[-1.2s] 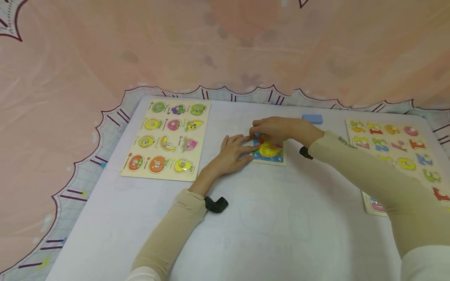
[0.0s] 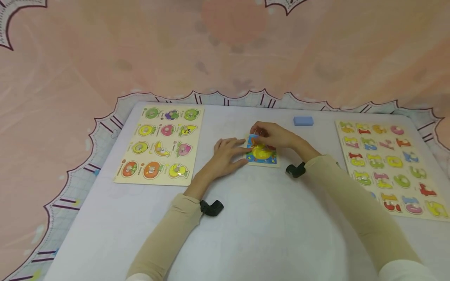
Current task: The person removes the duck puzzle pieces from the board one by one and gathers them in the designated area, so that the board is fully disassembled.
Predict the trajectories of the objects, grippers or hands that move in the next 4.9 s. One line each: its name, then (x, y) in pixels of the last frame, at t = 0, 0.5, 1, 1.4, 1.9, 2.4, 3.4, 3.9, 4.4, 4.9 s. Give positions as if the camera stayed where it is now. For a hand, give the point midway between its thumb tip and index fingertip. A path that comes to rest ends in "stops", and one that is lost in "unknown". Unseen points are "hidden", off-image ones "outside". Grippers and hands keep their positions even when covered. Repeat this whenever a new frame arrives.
blue puzzle piece with orange beak: (253, 140) (261, 138) (273, 138) (280, 140) (287, 143) (289, 144) (286, 144) hidden hidden hidden
right hand: (248, 138) (254, 137) (267, 137) (274, 137) (283, 140) (285, 140) (275, 137) (259, 140) (251, 142) (251, 143)

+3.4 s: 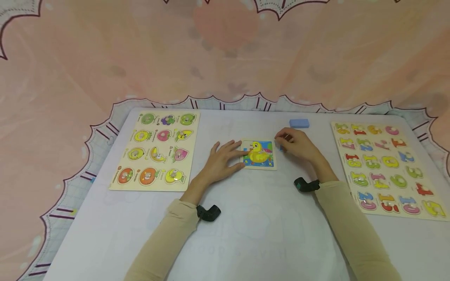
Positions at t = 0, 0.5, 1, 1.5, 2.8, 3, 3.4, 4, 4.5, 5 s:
right hand: (271, 139) (255, 142) (247, 145) (248, 146) (251, 144) (251, 143) (252, 144) (252, 141) (253, 140) (256, 137)

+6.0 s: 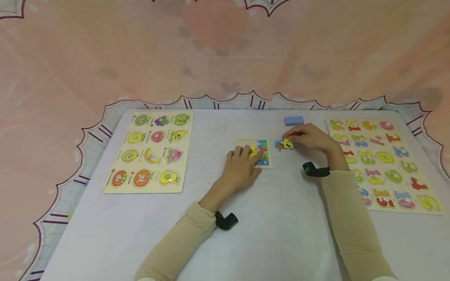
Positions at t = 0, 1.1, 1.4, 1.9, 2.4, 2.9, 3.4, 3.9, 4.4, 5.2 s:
blue and pink corner puzzle piece: (263, 145) (263, 145) (263, 145) (262, 145) (262, 145) (262, 145) (262, 143) (266, 142) (279, 141) (295, 142)
left hand: (258, 160) (244, 157) (241, 153) stops
right hand: (281, 138) (284, 136) (269, 137) (256, 147) (255, 148) (256, 147) (256, 141) (262, 139) (273, 136) (287, 137)

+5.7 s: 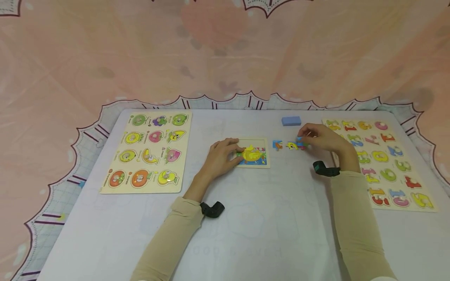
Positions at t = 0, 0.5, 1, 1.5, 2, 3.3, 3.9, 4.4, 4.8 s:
blue and yellow edge puzzle piece: (244, 153) (244, 153) (244, 153) (244, 153) (244, 153) (245, 150) (263, 144) (273, 150) (277, 152)
right hand: (294, 138) (299, 141) (300, 142) (282, 136) (248, 147) (243, 147) (262, 141) (270, 145) (273, 150)

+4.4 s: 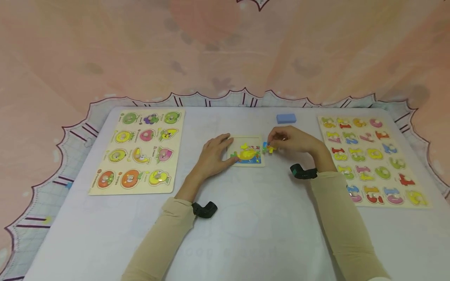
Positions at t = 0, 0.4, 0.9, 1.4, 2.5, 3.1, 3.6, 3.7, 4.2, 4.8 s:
yellow duck body puzzle piece: (246, 151) (246, 151) (246, 151) (246, 151) (246, 149) (246, 148) (248, 147) (250, 147) (259, 145) (268, 148)
right hand: (265, 144) (267, 148) (269, 151) (268, 152) (243, 146) (243, 146) (243, 143) (245, 142) (254, 140) (262, 141)

